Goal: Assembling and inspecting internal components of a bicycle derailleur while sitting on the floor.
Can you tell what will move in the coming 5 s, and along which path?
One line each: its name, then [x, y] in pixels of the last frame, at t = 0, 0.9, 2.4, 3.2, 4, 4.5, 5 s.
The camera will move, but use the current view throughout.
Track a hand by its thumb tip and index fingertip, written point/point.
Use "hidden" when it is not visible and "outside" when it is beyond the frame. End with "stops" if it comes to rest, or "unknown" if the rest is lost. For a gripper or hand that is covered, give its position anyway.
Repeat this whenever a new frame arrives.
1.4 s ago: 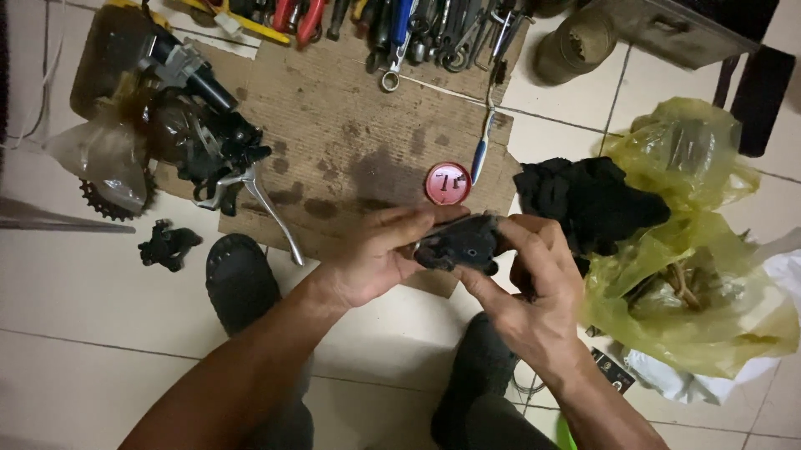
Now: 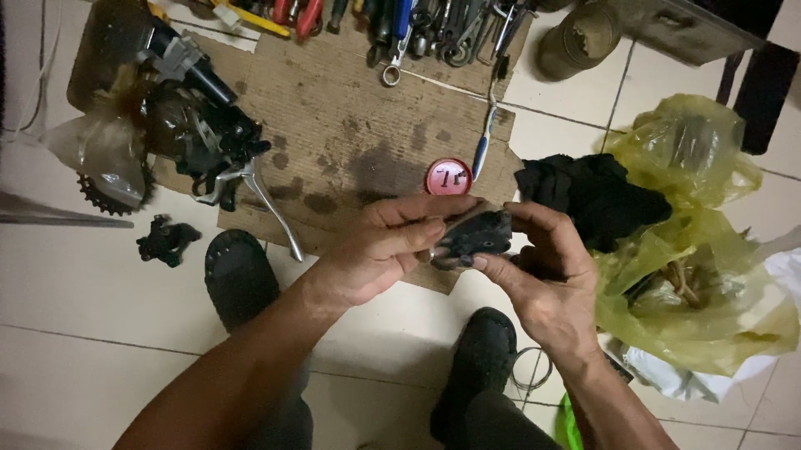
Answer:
black and silver gear shifter housing: [472, 238] [473, 228] [479, 233] [466, 227] [434, 233] [433, 225] [432, 225]
dark-handled screwdriver: [522, 265] [495, 287] [506, 287] [514, 286] [500, 286] [492, 286] [498, 270]
left hand: [451, 225]/[477, 193] [442, 223]/[466, 198] [455, 232]/[472, 206] [474, 255]/[470, 207] [453, 230]/[440, 198] [454, 220]/[436, 186] [452, 223]/[437, 187]
right hand: [476, 258]/[514, 200] [468, 250]/[494, 204] [496, 220]/[496, 210] [506, 217]/[500, 224] [466, 255]/[466, 258] [466, 248]/[462, 243] [462, 255]/[464, 243]

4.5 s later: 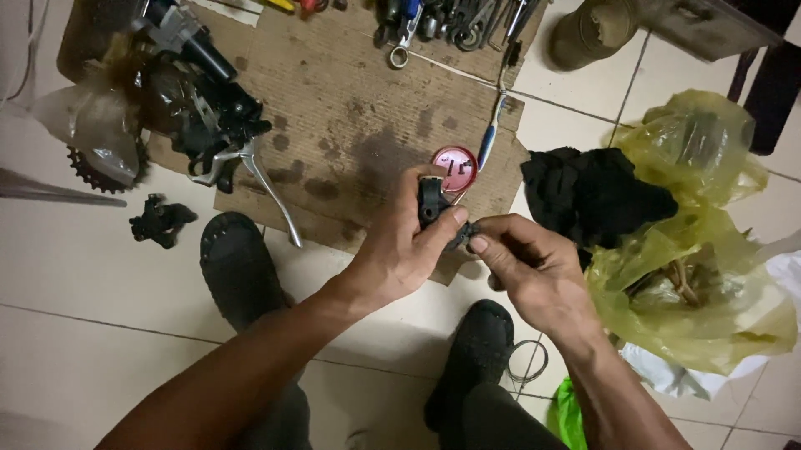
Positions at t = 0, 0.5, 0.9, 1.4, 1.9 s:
dark-handled screwdriver: [498, 280] [506, 264] [494, 285] [512, 264] [492, 280]

